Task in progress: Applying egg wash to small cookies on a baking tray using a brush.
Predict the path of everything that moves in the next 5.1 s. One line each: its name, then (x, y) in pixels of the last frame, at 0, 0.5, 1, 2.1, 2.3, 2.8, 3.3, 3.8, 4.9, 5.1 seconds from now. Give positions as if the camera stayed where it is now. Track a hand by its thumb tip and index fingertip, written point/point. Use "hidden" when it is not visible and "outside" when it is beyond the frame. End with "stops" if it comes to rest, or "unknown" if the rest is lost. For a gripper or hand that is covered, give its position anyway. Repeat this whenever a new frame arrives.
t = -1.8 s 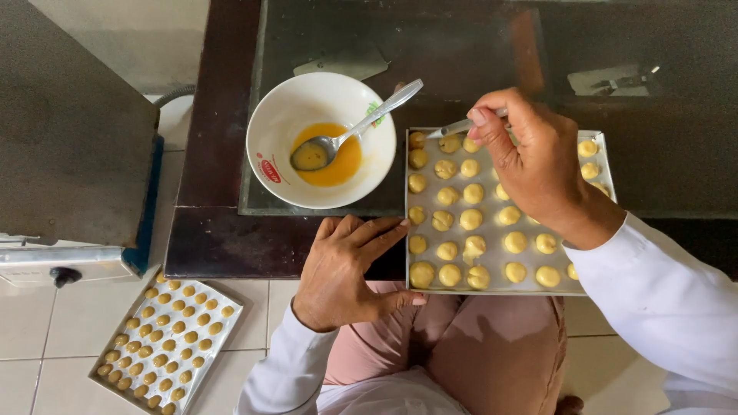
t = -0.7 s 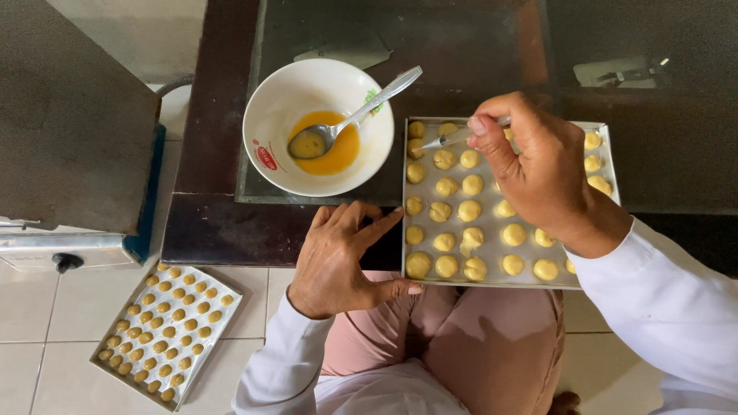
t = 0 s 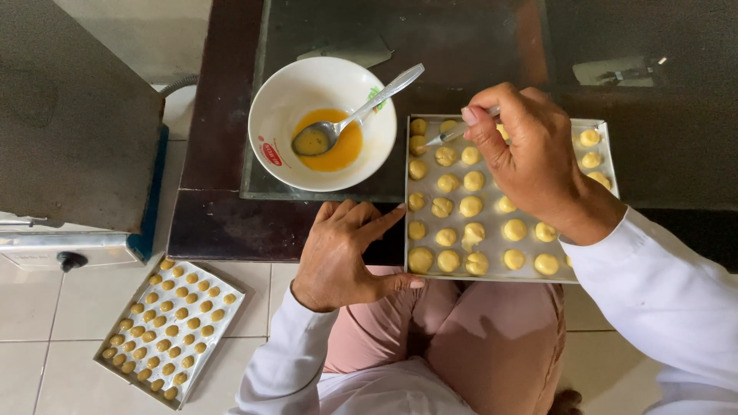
small pastry brush with clear handle: (462, 128) (463, 150) (465, 142) (452, 144) (442, 147) (447, 141) (458, 102) (379, 116) (470, 190) (463, 190)
right hand: (471, 112)/(475, 117) (477, 134)/(480, 137) (476, 124)/(489, 129) (459, 121)/(471, 126) (445, 127)/(454, 131) (454, 119)/(465, 124) (480, 63)/(494, 74) (374, 101)/(388, 105) (483, 186)/(487, 180) (477, 182)/(476, 178)

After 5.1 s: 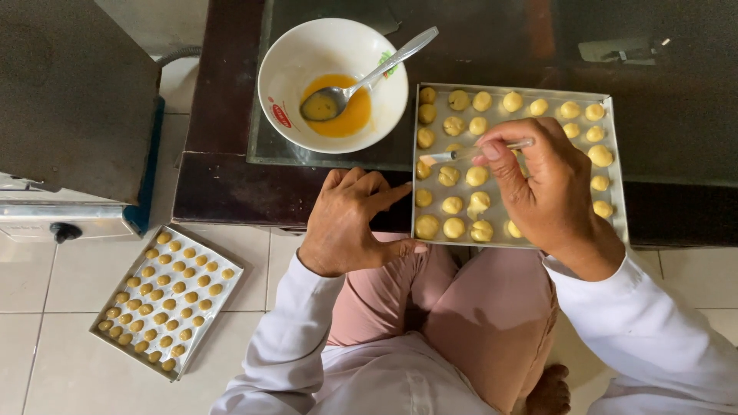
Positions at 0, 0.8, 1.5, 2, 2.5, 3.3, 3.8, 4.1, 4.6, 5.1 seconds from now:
small pastry brush with clear handle: (476, 151) (463, 167) (469, 203) (469, 204) (484, 193) (488, 228) (482, 228) (482, 221) (471, 173) (397, 80)
left hand: (425, 254)/(415, 185) (426, 256)/(413, 178) (424, 253)/(414, 186) (423, 255)/(414, 201) (420, 253)/(411, 214) (420, 246)/(410, 221) stops
right hand: (491, 142)/(488, 140) (474, 161)/(472, 162) (482, 200)/(471, 197) (484, 202)/(473, 200) (506, 190)/(492, 185) (506, 227)/(500, 225) (496, 227)/(492, 224) (496, 219)/(491, 217) (488, 161)/(482, 158) (393, 54)/(401, 65)

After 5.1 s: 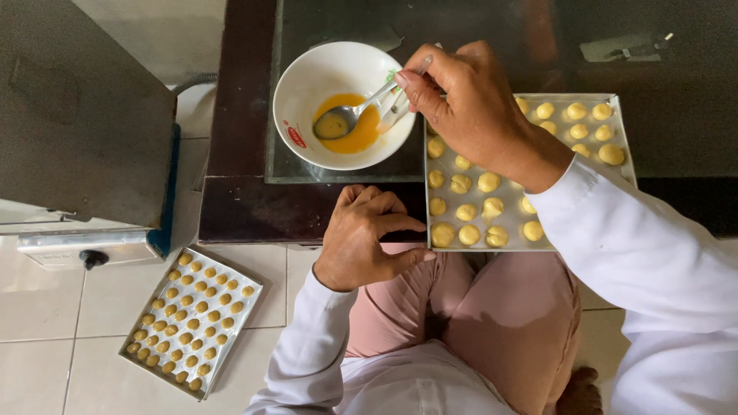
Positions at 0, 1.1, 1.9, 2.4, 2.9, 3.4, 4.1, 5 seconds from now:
small pastry brush with clear handle: (405, 97) (515, 85) (495, 95) (513, 94) (490, 88) (497, 87) (508, 108) (489, 111)
right hand: (399, 73)/(408, 83) (524, 76)/(520, 83) (498, 89)/(492, 99) (521, 88)/(509, 96) (496, 78)/(493, 85) (501, 76)/(500, 84) (515, 86)/(519, 101) (489, 99)/(494, 104)

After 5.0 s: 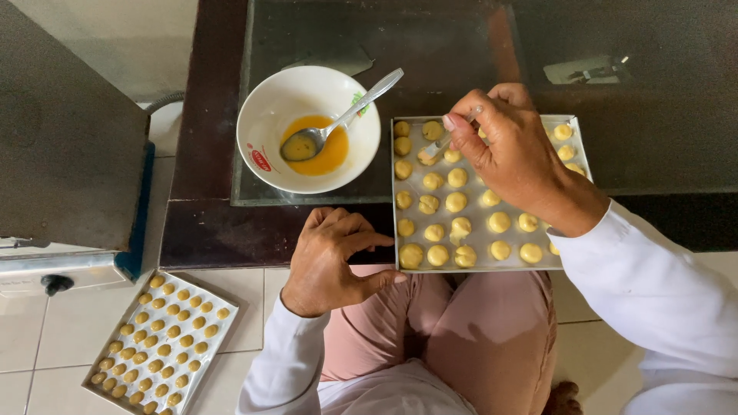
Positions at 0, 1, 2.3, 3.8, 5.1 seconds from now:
small pastry brush with clear handle: (451, 135) (461, 138) (408, 114) (472, 170) (477, 204)
right hand: (450, 123)/(456, 128) (463, 121)/(471, 128) (416, 88)/(420, 105) (485, 160)/(480, 165) (493, 198)/(480, 202)

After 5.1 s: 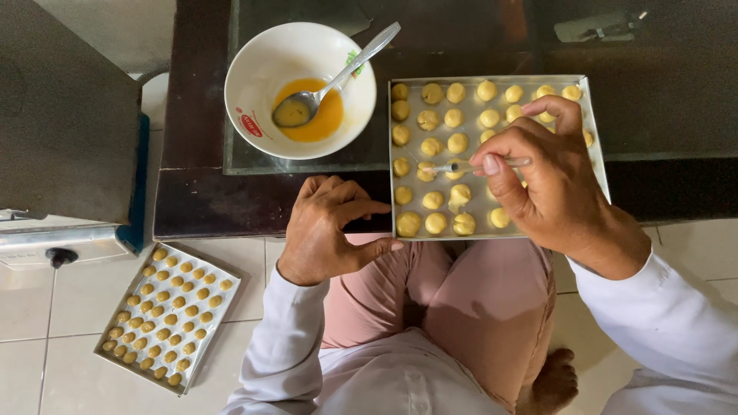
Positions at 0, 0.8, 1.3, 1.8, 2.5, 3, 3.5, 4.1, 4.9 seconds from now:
small pastry brush with clear handle: (474, 166) (460, 160) (472, 165) (460, 161) (469, 162) (467, 150) (453, 143) (371, 90) (492, 218)
right hand: (491, 158)/(478, 164) (466, 148)/(466, 159) (484, 153)/(480, 162) (467, 153)/(470, 159) (473, 150)/(479, 157) (460, 137)/(477, 146) (442, 128)/(467, 134) (367, 76)/(374, 82) (511, 227)/(506, 220)

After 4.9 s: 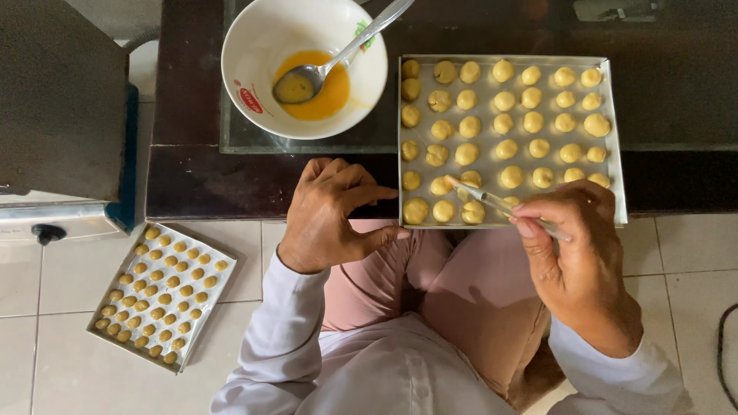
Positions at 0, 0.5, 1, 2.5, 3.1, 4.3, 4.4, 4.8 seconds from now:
small pastry brush with clear handle: (507, 209) (498, 225) (499, 207) (505, 229) (552, 224) (555, 230) (548, 222) (557, 215)
right hand: (527, 218)/(522, 210) (516, 240)/(513, 234) (524, 215)/(511, 210) (526, 229)/(509, 227) (587, 219)/(565, 218) (584, 224)/(556, 231) (575, 217)/(551, 218) (583, 201)/(564, 200)

